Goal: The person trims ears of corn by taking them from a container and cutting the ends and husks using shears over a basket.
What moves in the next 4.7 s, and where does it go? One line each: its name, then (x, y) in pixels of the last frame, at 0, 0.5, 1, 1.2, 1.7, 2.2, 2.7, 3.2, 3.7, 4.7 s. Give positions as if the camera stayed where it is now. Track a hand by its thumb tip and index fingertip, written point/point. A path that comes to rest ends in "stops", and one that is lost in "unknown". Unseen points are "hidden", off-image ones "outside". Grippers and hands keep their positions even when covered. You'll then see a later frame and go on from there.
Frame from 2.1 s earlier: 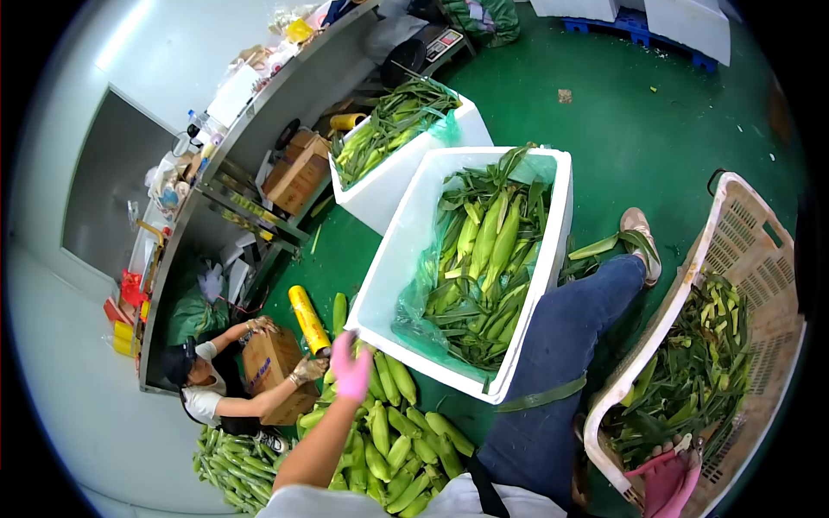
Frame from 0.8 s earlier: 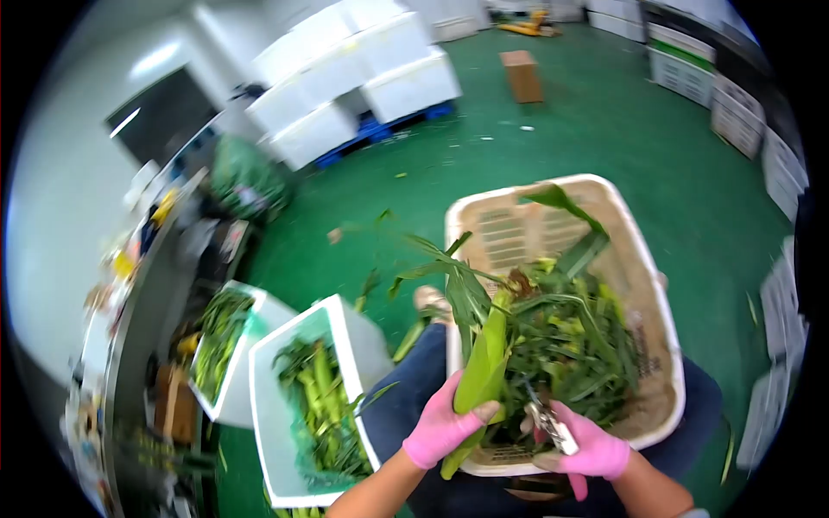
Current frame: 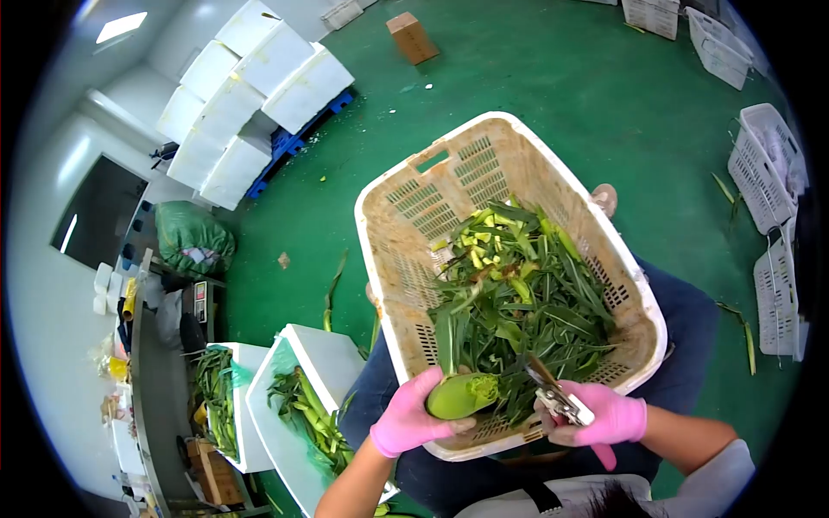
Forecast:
pink-handled pruning shears: (562, 400) (538, 426) (515, 407) (497, 394) (526, 411) (505, 445) (501, 433) (523, 391) (465, 455) (559, 409)
ear of corn in green husk: (461, 395) (484, 432) (409, 360) (424, 375) (379, 401) outside hidden hidden hidden hidden
ear of corn in green husk: hidden hidden hidden hidden hidden (304, 404) (304, 404) (315, 393) (332, 412) (475, 429)
left hand: (473, 426)/(466, 379) (478, 458)/(500, 386) (370, 378)/(382, 343) (373, 400)/(404, 367) (357, 376)/(374, 368) (329, 510)/(355, 501) (311, 456)/(316, 453) (339, 401)/(333, 405) (322, 426)/(356, 401) (450, 445)/(497, 425)
right hand: (552, 441)/(540, 411) (529, 449)/(518, 417) (493, 447)/(498, 407) (480, 412)/(494, 346) (521, 452)/(498, 426) (501, 466)/(494, 439) (487, 450)/(492, 423) (500, 432)/(511, 408) (452, 489)/(446, 431) (549, 439)/(544, 407)

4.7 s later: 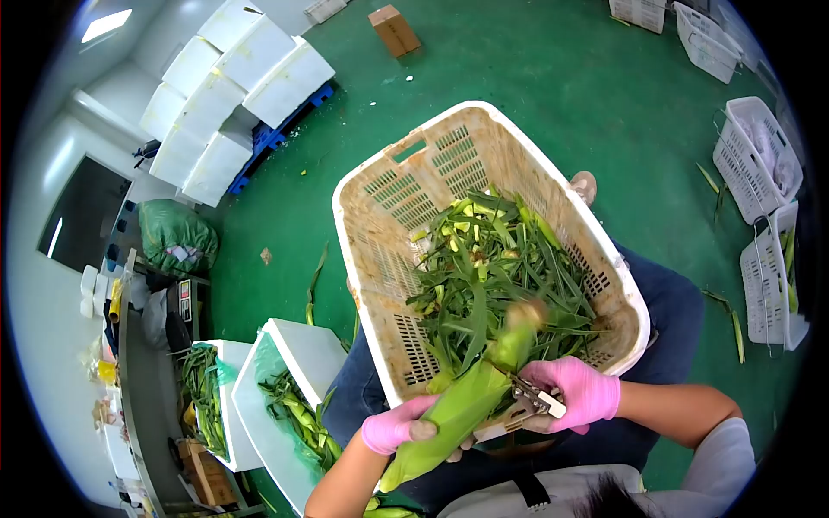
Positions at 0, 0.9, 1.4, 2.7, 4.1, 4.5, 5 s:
pink-handled pruning shears: (539, 398) (591, 411) (467, 494) (504, 357) (433, 414) (450, 406) (482, 418)
ear of corn in green husk: (451, 418) (525, 419) (522, 368) (404, 376) hidden hidden hidden
ear of corn in green husk: hidden hidden hidden hidden hidden (344, 444) (306, 448)
left hand: (427, 435)/(476, 415) (417, 363)/(422, 372) (479, 375)/(508, 367) (377, 385)/(440, 375) (335, 419)/(337, 417) (335, 427)/(335, 426) (302, 442)/(301, 438)
right hand: (529, 429)/(523, 396) (503, 454)/(550, 374) (482, 467)/(442, 463) (493, 391)/(490, 381) (428, 407)/(429, 414) (448, 410)/(447, 408) (501, 447)/(472, 419)

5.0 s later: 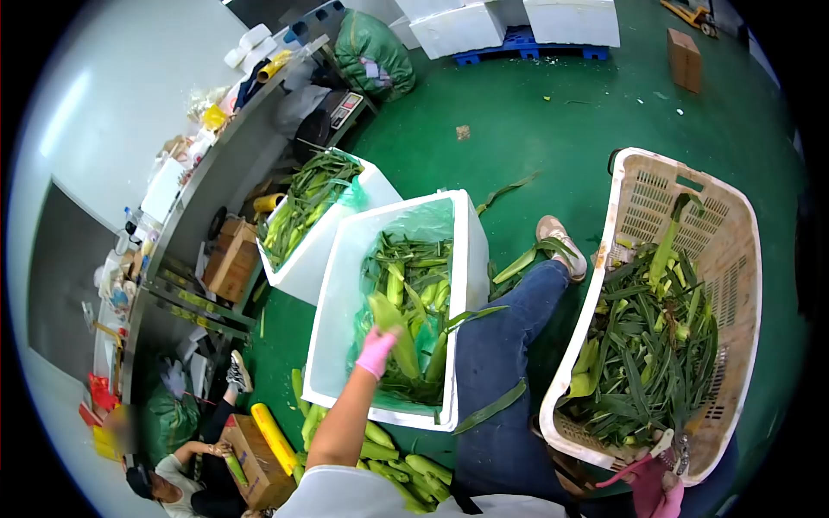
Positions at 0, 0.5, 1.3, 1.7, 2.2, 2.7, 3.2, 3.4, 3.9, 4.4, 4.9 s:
pink-handled pruning shears: (668, 452) (703, 443) (688, 418) (710, 417) (677, 437) (678, 464) (711, 455) (700, 451) (708, 470) (669, 429) (648, 415)
ear of corn in green husk: (394, 334) (645, 332) (682, 389) (680, 381) (663, 401) (642, 445) (657, 448) (664, 440) (660, 453) (356, 434) hidden
left hand: (398, 327)/(395, 319) (642, 327)/(661, 302) (671, 421)/(684, 360) (666, 423)/(702, 410) (666, 423)/(664, 397) (646, 433)/(640, 463) (641, 463)/(677, 424) (636, 445)/(681, 414) (647, 484)/(669, 438) (380, 453)/(347, 431) (408, 347)/(412, 343)
right hand: (669, 482)/(652, 447) (683, 472)/(690, 419) (681, 432)/(690, 412) (700, 439)/(687, 415) (654, 466)/(675, 419) (661, 483)/(672, 448) (690, 471)/(691, 450) (677, 470)/(683, 443) (675, 483)/(696, 449) (658, 453)/(646, 425) (630, 434)/(619, 411)

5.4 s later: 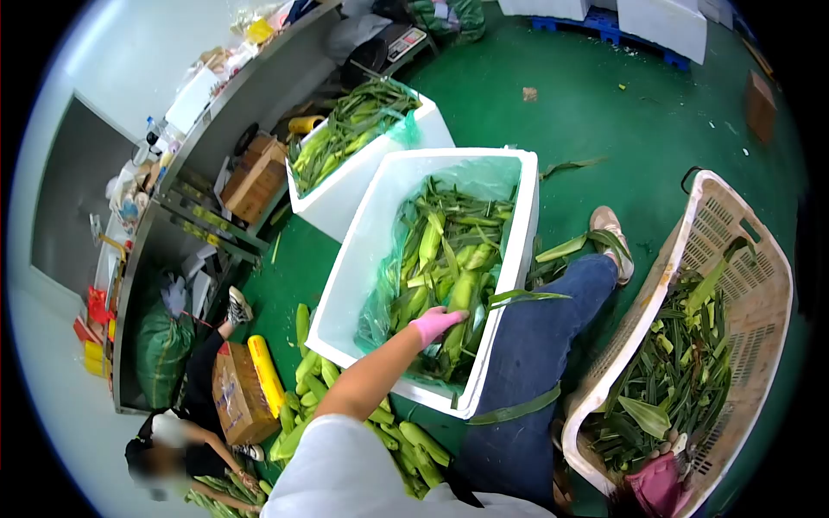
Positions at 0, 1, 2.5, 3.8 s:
pink-handled pruning shears: (681, 453) (709, 483) (679, 484) (687, 483)
ear of corn in green husk: (460, 304) (684, 459) (729, 429) (669, 420)
left hand: (468, 314)/(457, 317) (665, 496)/(678, 454) (719, 457)/(732, 383) (671, 395)/(674, 395)
right hand: (668, 475)/(670, 433) (692, 500)/(729, 450) (665, 506)/(669, 472) (669, 501)/(672, 480)

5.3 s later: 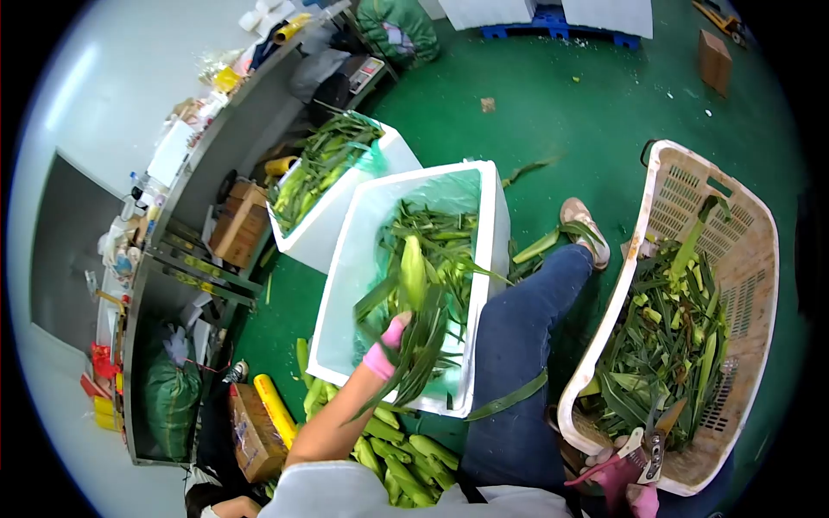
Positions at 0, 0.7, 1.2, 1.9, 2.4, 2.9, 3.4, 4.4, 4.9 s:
pink-handled pruning shears: (644, 452) (751, 434) (708, 409) (746, 409) (763, 417) (707, 421) (722, 451) (697, 453) (688, 472)
ear of corn in green husk: (413, 278) (744, 355) (704, 379) (722, 389) (700, 402) (718, 357) (674, 372) (687, 415) (661, 448)
left hand: (400, 317)/(438, 322) (700, 390)/(735, 340) (664, 413)/(698, 369) (676, 421)/(719, 376) (664, 410)/(701, 374) (698, 382)/(727, 336) (675, 323)/(701, 344) (680, 446)/(697, 377) (670, 446)/(673, 444)
right hand: (610, 491)/(616, 447) (734, 454)/(753, 413) (700, 426)/(710, 397) (739, 407)/(741, 393) (751, 419)/(768, 401) (688, 443)/(705, 407) (707, 460)/(726, 429) (679, 479)/(679, 461) (673, 501)/(670, 480)

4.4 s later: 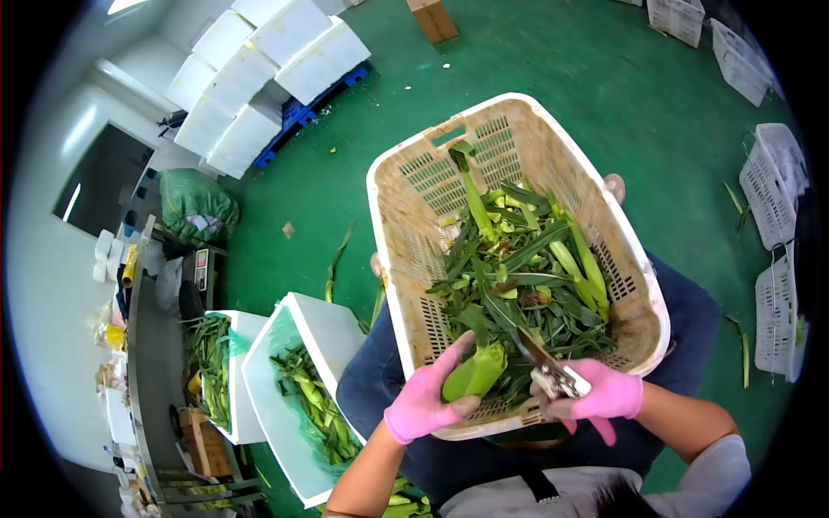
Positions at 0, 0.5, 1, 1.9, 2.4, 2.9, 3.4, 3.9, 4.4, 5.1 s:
pink-handled pruning shears: (554, 374) (543, 405) (498, 438) (483, 431) (476, 427) (500, 423) (502, 400) (529, 397) (542, 372) (523, 355)
ear of corn in green husk: (474, 373) (467, 416) outside hidden hidden hidden hidden hidden hidden hidden
loose corn stalk with leaves: hidden hidden hidden hidden (361, 406) (449, 260) (505, 283) stops
ear of corn in green husk: hidden hidden hidden hidden hidden (280, 423) (284, 422) (287, 421) (416, 412) (460, 356)
left hand: (483, 403)/(466, 334) (444, 419)/(514, 390) outside/(378, 513) (352, 369)/(348, 366) (331, 414)/(333, 414) (314, 342)/(306, 306) (364, 384)/(361, 389) (303, 412)/(313, 399) (418, 365)/(481, 362) (462, 380)/(464, 346)
right hand: (548, 412)/(539, 396) (541, 442)/(529, 424) (486, 461)/(477, 436) (431, 416)/(442, 399) (455, 438)/(457, 418) (477, 433)/(477, 414) (496, 403)/(501, 391) (533, 424)/(518, 405) (534, 405)/(534, 336) (521, 375)/(527, 322)

